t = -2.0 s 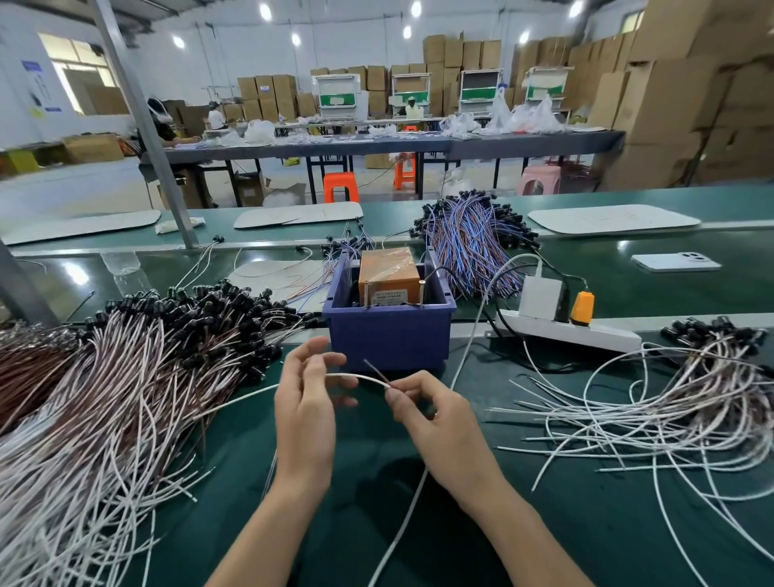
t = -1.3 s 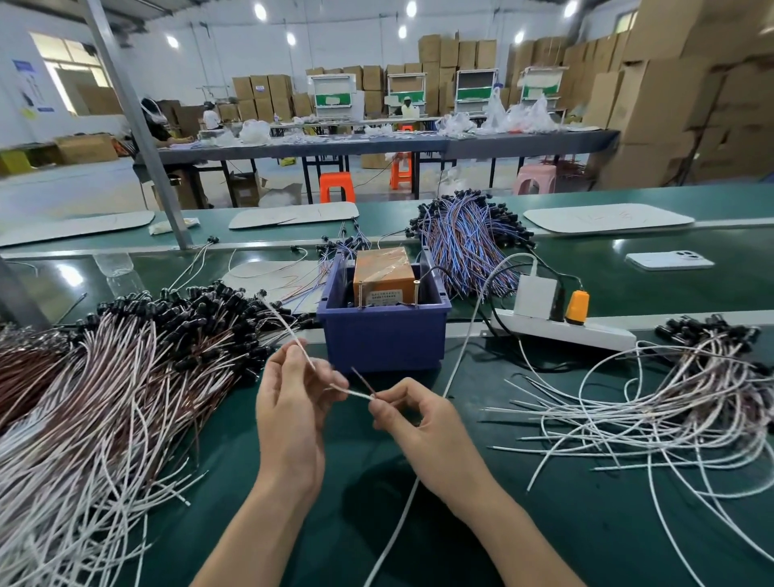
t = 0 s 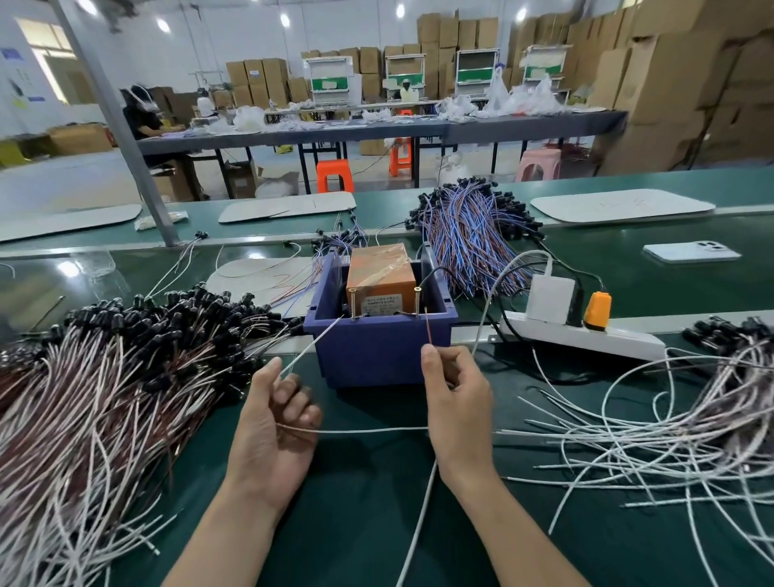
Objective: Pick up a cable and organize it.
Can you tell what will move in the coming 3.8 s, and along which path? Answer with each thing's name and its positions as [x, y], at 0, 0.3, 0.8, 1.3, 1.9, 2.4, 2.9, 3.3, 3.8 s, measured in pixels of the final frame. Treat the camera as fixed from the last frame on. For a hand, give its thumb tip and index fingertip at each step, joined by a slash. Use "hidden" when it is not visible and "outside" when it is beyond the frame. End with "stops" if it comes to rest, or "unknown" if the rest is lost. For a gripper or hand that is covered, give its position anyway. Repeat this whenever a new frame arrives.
white and brown cable with black indicator lamp: [375, 430] [374, 435] [375, 440] [376, 439] [376, 441] [371, 444] [389, 447] [373, 452] [403, 446]
left hand: [281, 354]/[271, 386] [272, 349]/[277, 381] [287, 350]/[285, 382] [291, 352]/[283, 384] [290, 353]/[280, 384] [257, 357]/[262, 394] [322, 380]/[298, 337] [454, 462]/[459, 418] [441, 441]/[444, 438]
right hand: [428, 344]/[420, 361] [429, 337]/[418, 351] [423, 340]/[413, 356] [423, 340]/[412, 358] [420, 341]/[411, 350] [425, 345]/[416, 362] [459, 354]/[426, 345] [497, 349]/[451, 356] [547, 345]/[519, 345]

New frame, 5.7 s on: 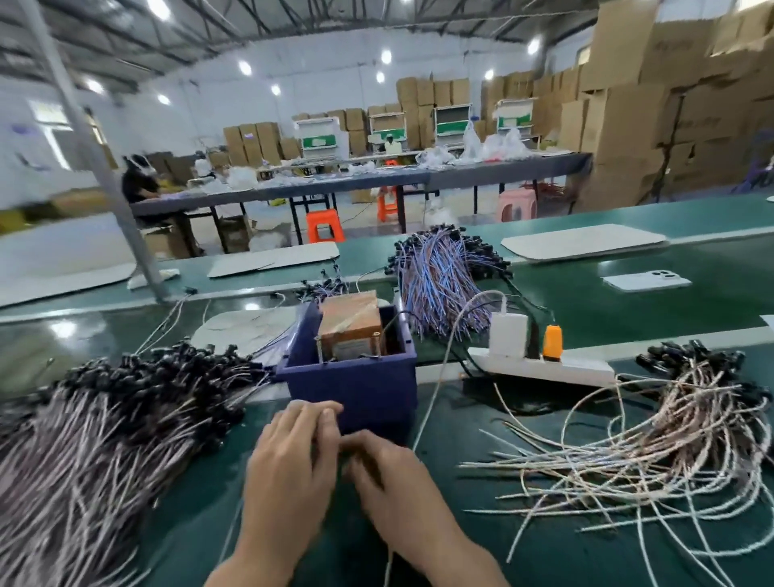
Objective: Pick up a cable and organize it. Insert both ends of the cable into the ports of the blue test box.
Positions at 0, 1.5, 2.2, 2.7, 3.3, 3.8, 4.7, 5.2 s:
white and brown cable with black indicator lamp: hidden hidden [246, 468] [287, 494] [319, 453] [277, 440] [322, 458] [329, 457]
left hand: [327, 414]/[340, 413] [179, 437]/[173, 412] [371, 477]/[371, 408] [356, 445]/[373, 427] [309, 436]/[329, 413] [307, 432]/[326, 409] [257, 463]/[218, 383] [252, 426]/[259, 415]
right hand: [357, 460]/[337, 442] [353, 463]/[328, 469] [366, 417]/[347, 409] [427, 405]/[415, 381] [371, 417]/[356, 415] [313, 481]/[290, 448] [360, 424]/[341, 417] [405, 402]/[396, 400]

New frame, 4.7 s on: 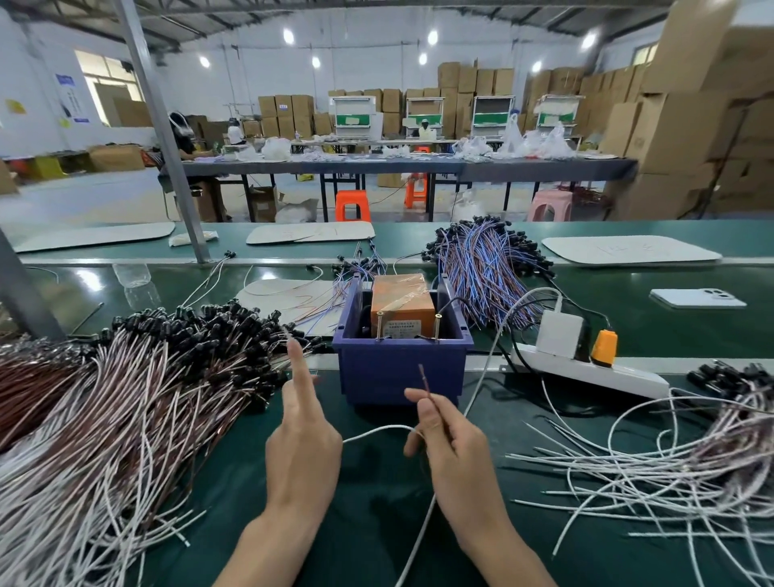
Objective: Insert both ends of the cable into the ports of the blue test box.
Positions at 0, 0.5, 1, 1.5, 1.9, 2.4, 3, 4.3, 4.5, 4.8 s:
white and brown cable with black indicator lamp: [381, 428] [388, 428] [389, 427] [391, 430] [394, 433] [394, 434] [394, 434] [387, 424] [388, 430] [399, 446]
left hand: [311, 425]/[288, 343] [316, 389]/[323, 379] [328, 364]/[332, 365] [347, 359]/[349, 358] [350, 365]/[351, 364] [351, 365]/[351, 367] [352, 368]/[352, 371] [304, 361]/[312, 362] [302, 370]/[312, 359] [301, 384]/[235, 369]
right hand: [424, 401]/[403, 392] [466, 386]/[456, 383] [454, 367]/[451, 355] [457, 361]/[451, 364] [455, 361]/[450, 361] [450, 362]/[444, 363] [449, 364]/[443, 357] [501, 366]/[442, 355] [517, 378]/[452, 364] [537, 394]/[471, 380]

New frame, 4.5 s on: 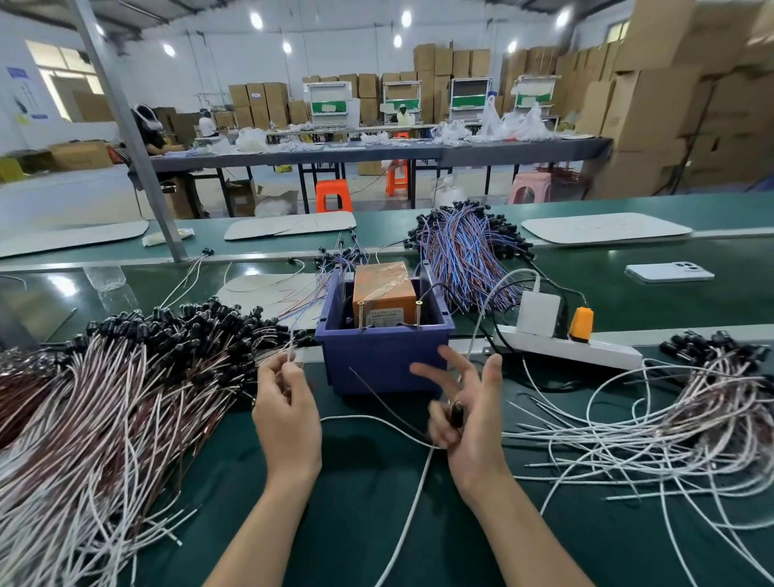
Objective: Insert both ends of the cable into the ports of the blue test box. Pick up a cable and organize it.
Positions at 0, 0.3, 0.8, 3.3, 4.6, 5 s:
white and brown cable with black indicator lamp: [375, 418] [387, 432] [410, 451] hidden hidden hidden
left hand: [286, 364]/[295, 353] [285, 378]/[218, 367] [384, 409]/[365, 364] [337, 385]/[353, 363] [204, 397]/[196, 384] [219, 392]/[228, 382]
right hand: [497, 359]/[436, 349] [518, 373]/[454, 363] [509, 377]/[458, 370] [416, 422]/[394, 413] [400, 410]/[374, 408] [403, 405]/[376, 406]

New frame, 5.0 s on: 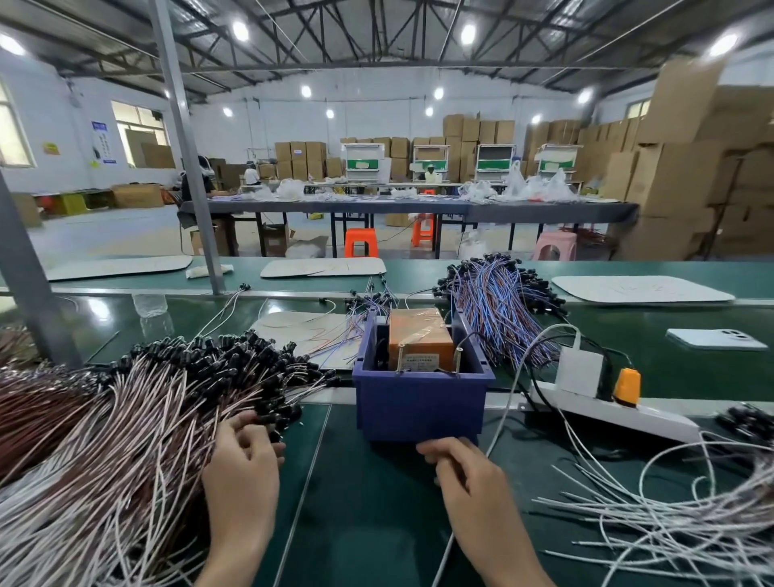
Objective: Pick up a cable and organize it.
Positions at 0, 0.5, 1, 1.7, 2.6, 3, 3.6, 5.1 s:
white and brown cable with black indicator lamp: [218, 466] [314, 488] [353, 478] [376, 449] [352, 452] [369, 463] [418, 483] [405, 478]
left hand: [252, 426]/[262, 416] [426, 463]/[448, 450] [415, 455]/[436, 451] [375, 427]/[399, 418] [346, 438]/[355, 425] [308, 442]/[304, 410] [400, 488]/[428, 474] [340, 390]/[349, 390]
right hand: [438, 457]/[411, 455] [447, 425]/[416, 416] [495, 424]/[464, 408] [406, 461]/[401, 442] [374, 509]/[374, 432] [414, 470]/[399, 463] [437, 446]/[416, 459] [476, 399]/[475, 402]

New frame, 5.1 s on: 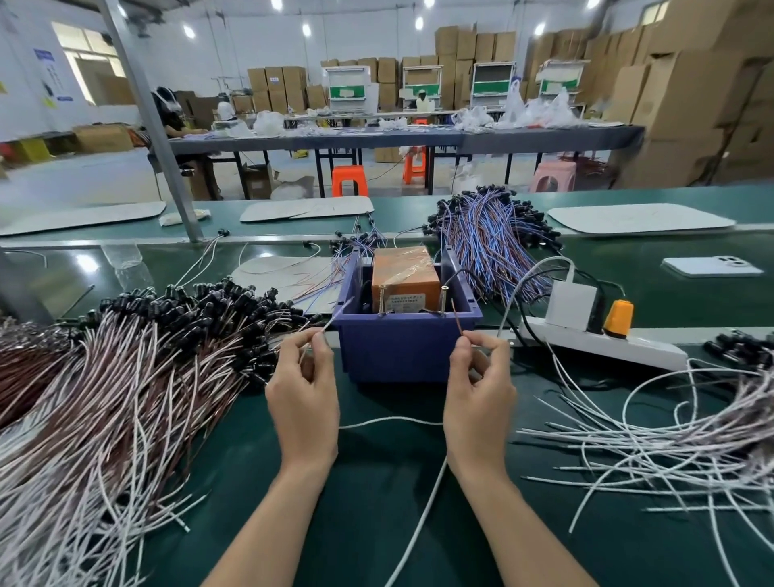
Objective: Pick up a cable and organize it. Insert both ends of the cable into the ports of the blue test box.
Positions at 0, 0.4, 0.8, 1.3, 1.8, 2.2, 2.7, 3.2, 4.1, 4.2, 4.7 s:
white and brown cable with black indicator lamp: [389, 419] [394, 433] [394, 443] [394, 443] [395, 443] [389, 440] [388, 449] [434, 439] [772, 337] [764, 363] hidden
left hand: [319, 336]/[329, 336] [333, 339]/[340, 339] [338, 339]/[345, 341] [337, 339]/[344, 338] [337, 338]/[345, 338] [287, 340]/[295, 340] [276, 366]/[275, 354] [506, 451]/[503, 409] [739, 343]/[705, 357] [737, 357]/[699, 374] [594, 404]/[611, 382]
right hand: [462, 339]/[461, 342] [458, 341]/[454, 344] [457, 343]/[455, 347] [455, 345]/[450, 351] [453, 345]/[449, 350] [457, 347]/[455, 352] [461, 375]/[451, 370] [551, 363]/[534, 385] outside outside [625, 388]/[615, 344]

